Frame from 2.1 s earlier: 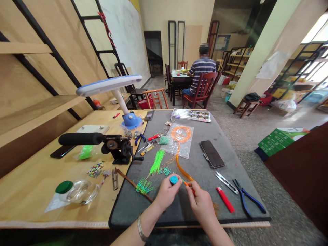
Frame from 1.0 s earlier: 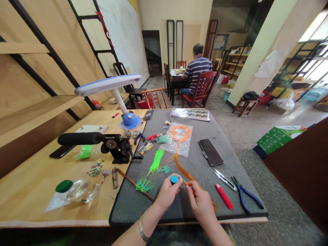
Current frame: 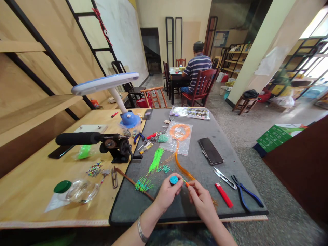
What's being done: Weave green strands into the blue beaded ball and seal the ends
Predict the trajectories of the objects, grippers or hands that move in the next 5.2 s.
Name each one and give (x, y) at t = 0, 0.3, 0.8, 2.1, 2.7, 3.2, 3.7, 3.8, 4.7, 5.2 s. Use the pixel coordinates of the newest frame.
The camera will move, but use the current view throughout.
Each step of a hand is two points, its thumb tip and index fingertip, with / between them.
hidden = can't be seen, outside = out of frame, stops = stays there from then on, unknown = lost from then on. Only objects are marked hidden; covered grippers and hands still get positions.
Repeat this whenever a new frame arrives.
blue beaded ball: (174, 180) (175, 180) (181, 187) (175, 179) (175, 176) (175, 176) (181, 179) (181, 179) (186, 193) (178, 185)
orange-handled awl: (189, 187) (190, 188) (198, 196) (205, 174) stops
blue-handled pliers: (245, 192) (245, 192) (245, 192) (240, 185) (207, 194) (198, 197) (200, 193) (200, 192) (249, 196) (253, 200)
left hand: (184, 180)/(182, 183) (185, 184)/(185, 183) (192, 193)/(194, 190) (188, 182)/(186, 186) (189, 178)/(187, 181) (189, 179)/(187, 182) (192, 185)/(190, 184) (192, 186)/(190, 186) (196, 196)/(196, 198) (192, 186)/(189, 190)
right hand: (188, 186)/(186, 190) (191, 188)/(189, 193) (196, 196)/(194, 199) (232, 184)/(236, 178) (206, 200)/(205, 190) (197, 201)/(194, 192) (198, 195)/(197, 193) (199, 194)/(196, 193) (238, 190)/(242, 183) (227, 176)/(226, 178)

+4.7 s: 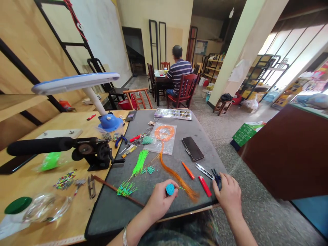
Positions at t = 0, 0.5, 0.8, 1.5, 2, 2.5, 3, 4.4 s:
blue beaded ball: (170, 189) (162, 183) (163, 182) (164, 183) (163, 181) (162, 181) (166, 182) (167, 185)
silver thread snips: (204, 172) (203, 169) (182, 185) (177, 182) (193, 175) (204, 170) stops
red lighter: (205, 186) (205, 186) (205, 186) (205, 186) (200, 185) (196, 185) (190, 184) (183, 186)
left hand: (179, 190)/(179, 192) (175, 182)/(172, 186) (175, 181)/(173, 185) (174, 183)/(173, 185) (174, 182)/(172, 185) (173, 181)/(172, 184) (174, 180)/(175, 183) (175, 182)/(177, 185)
right hand: (215, 179)/(218, 174) (206, 169)/(206, 171) (185, 186)/(183, 188) (178, 185)/(178, 194) (191, 175)/(191, 178) (202, 178)/(203, 178) (191, 179)/(187, 187) (183, 175)/(180, 191)

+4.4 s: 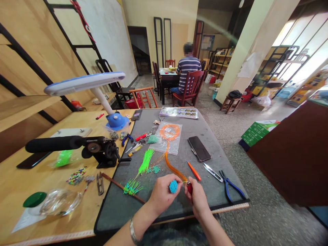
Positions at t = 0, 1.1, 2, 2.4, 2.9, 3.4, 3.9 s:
blue beaded ball: (173, 187) (167, 184) (169, 183) (169, 184) (166, 182) stops
red lighter: (190, 188) (208, 185) (209, 190) stops
left hand: (181, 184)/(183, 187) (174, 180)/(175, 184) (175, 182)/(177, 183) (175, 183)/(177, 182) (174, 182)/(175, 180) (173, 182)/(175, 181) (174, 182)/(174, 183)
right hand: (189, 176)/(186, 193) (201, 182)/(203, 175) (185, 183)/(180, 179) (183, 183)/(178, 182) (180, 183)/(177, 182) stops

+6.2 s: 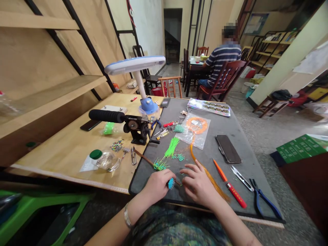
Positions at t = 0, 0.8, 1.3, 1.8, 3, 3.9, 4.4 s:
blue beaded ball: (171, 183) (165, 186) (194, 198) (195, 185) hidden (169, 141) (189, 172)
left hand: (168, 181)/(176, 181) (161, 184)/(168, 184) (193, 195)/(202, 196) (196, 188)/(200, 191) unknown
right hand: (185, 185)/(183, 186) (179, 195)/(181, 201) (221, 196)/(219, 198) (234, 201)/(229, 200) (193, 196)/(192, 199) (193, 205)/(189, 204) (202, 173)/(196, 175)

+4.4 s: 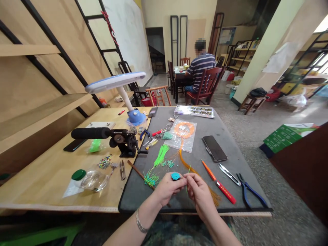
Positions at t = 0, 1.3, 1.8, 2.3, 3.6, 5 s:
blue beaded ball: (176, 176) (176, 214) outside outside outside outside
red lighter: (226, 193) (229, 196) outside outside outside outside
thin green strand: (189, 176) (188, 203) outside outside outside outside
left hand: (189, 179)/(183, 185) (193, 218)/(191, 214) outside outside outside outside
right hand: (188, 175)/(185, 178) (222, 193)/(223, 190) outside outside outside outside

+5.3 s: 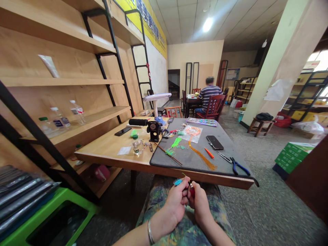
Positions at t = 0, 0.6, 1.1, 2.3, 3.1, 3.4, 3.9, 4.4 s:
red lighter: (192, 191) (193, 192) (198, 188) (200, 187) (196, 193) stops

